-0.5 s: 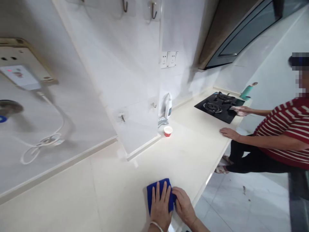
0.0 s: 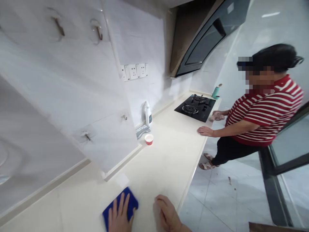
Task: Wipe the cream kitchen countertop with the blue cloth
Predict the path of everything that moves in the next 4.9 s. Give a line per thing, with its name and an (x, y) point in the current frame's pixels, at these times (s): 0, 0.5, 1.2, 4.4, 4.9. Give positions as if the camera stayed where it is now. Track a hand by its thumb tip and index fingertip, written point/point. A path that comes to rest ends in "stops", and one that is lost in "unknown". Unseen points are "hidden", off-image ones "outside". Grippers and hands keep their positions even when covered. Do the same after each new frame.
blue cloth: (120, 209) (109, 222) outside (154, 228) (151, 228)
left hand: (131, 212)/(129, 197) (123, 222)/(116, 208) outside/(137, 231) unknown
right hand: (160, 215)/(155, 205) (161, 217)/(154, 209) (153, 223)/(143, 212) outside outside/(134, 231)

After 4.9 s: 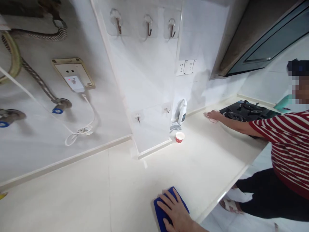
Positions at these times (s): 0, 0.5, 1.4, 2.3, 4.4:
blue cloth: (171, 209) (169, 211) (59, 223) outside outside
right hand: (167, 222)/(157, 203) (165, 217)/(157, 203) outside/(48, 216) outside outside

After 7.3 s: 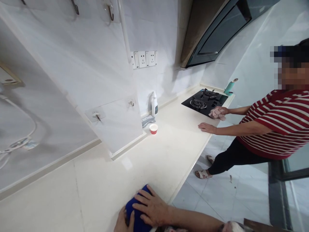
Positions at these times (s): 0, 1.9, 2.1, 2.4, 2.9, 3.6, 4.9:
blue cloth: (140, 209) (160, 185) (171, 173) (191, 152) (178, 177) outside (149, 220)
right hand: (141, 221)/(132, 207) (154, 194)/(148, 179) (168, 180)/(163, 167) (189, 152)/(187, 145) (173, 179)/(173, 168) outside (143, 228)/(137, 213)

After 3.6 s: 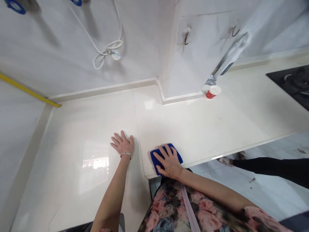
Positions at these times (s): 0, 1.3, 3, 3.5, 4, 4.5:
blue cloth: (166, 159) (181, 156) (191, 130) (227, 136) (243, 136) (184, 129)
left hand: (130, 137)/(121, 133) (129, 141)/(123, 133) (134, 132)/(124, 129) (149, 125)/(142, 120) (122, 139)/(113, 137) (120, 140)/(111, 138)
right hand: (157, 167)/(153, 154) (175, 157)/(172, 146) (183, 131)/(183, 120) (222, 133)/(223, 124) (236, 132)/(242, 124) (178, 130)/(174, 120)

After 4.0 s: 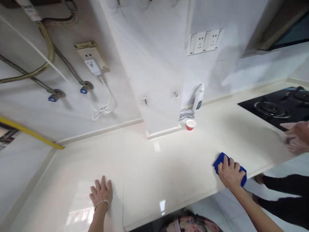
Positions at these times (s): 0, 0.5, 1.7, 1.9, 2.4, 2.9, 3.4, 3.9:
blue cloth: (230, 170) (168, 165) (130, 165) stops
left hand: (109, 179)/(103, 177) (107, 180)/(101, 178) (125, 159)/(122, 156) (131, 171)/(129, 162) (127, 169)/(128, 165) (127, 169)/(129, 165) (126, 163)/(126, 162) (126, 163)/(124, 165)
right hand: (222, 165)/(225, 155) (162, 166)/(159, 156) (193, 175)/(189, 172) stops

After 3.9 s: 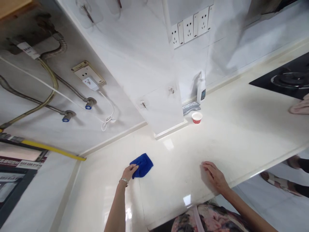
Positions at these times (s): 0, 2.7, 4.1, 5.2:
blue cloth: (141, 166) (172, 167) (177, 164) (179, 164)
right hand: (208, 171)/(202, 167) (183, 160)/(180, 164) (195, 166)/(189, 162) (193, 156)/(191, 155)

